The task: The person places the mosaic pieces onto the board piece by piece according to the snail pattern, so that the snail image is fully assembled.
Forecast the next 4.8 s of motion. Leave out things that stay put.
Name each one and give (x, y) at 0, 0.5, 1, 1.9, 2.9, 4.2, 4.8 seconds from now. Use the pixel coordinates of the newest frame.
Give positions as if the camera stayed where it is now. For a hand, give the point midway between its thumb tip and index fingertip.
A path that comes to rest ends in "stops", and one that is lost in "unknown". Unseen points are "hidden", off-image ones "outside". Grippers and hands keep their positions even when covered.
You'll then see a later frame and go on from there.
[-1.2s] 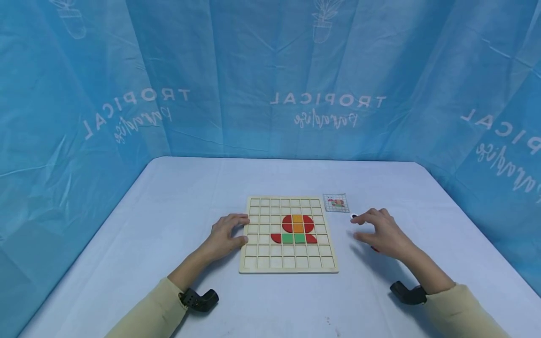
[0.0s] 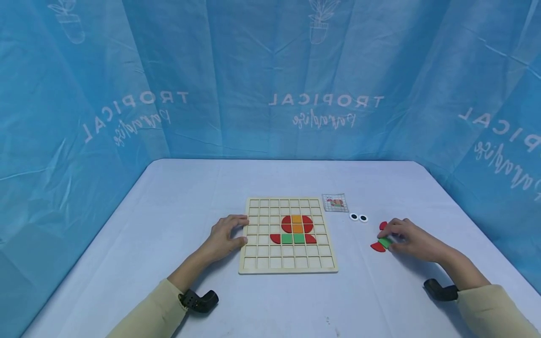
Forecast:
green square tile: (385, 242) (369, 237) (314, 227) (275, 227) stops
right hand: (375, 243) (360, 237) (306, 227) (267, 226) (272, 224) (376, 233) (384, 227)

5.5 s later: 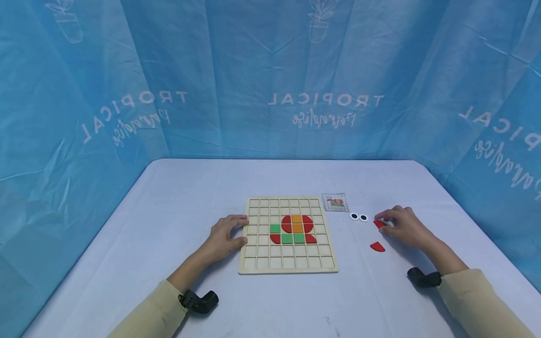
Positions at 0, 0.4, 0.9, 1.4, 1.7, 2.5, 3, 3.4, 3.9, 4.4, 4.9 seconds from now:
red quarter-circle tile: (380, 224) (377, 223) (333, 217) (287, 217) (278, 214) (273, 216) stops
right hand: (370, 224) (367, 223) (324, 217) (280, 217) (270, 215) (265, 217) (265, 218) (276, 213) (331, 221) (369, 233) (373, 239)

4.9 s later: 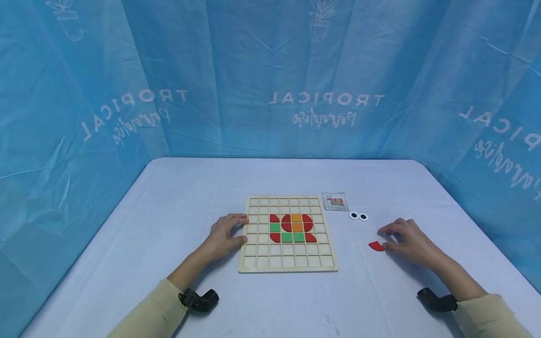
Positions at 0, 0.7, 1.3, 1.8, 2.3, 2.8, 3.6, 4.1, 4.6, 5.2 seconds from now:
red quarter-circle tile: (376, 246) (354, 242) (321, 223) (280, 212) (264, 214) (263, 218) stops
right hand: (372, 239) (348, 241) (316, 223) (276, 212) (260, 214) (260, 217) (260, 218) (262, 214) (311, 203) (353, 212)

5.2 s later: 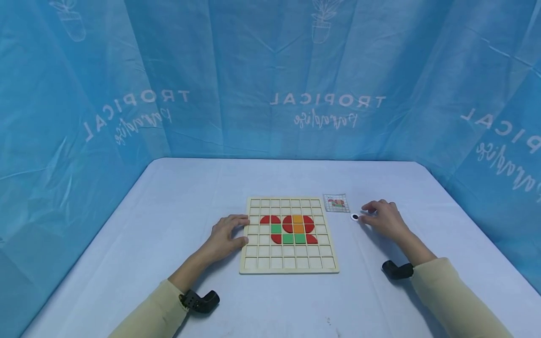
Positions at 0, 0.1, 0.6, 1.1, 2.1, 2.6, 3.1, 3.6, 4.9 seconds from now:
round black-and-white eye tile: hidden hidden (364, 218) (357, 211) (277, 208) stops
right hand: (354, 213) (356, 215) (358, 219) (349, 212) (270, 210) (269, 209) (270, 209) (301, 201) (348, 217)

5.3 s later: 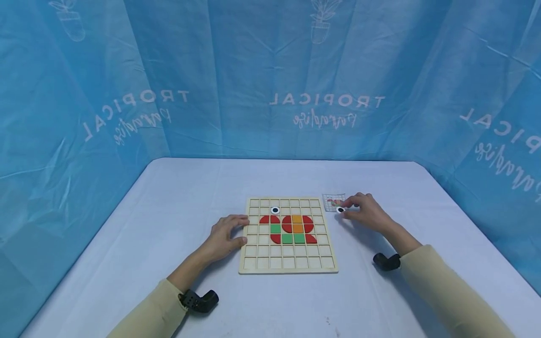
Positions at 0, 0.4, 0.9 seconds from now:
round black-and-white eye tile: (341, 209) (296, 201) (265, 207)
right hand: (334, 210) (291, 203) (259, 207)

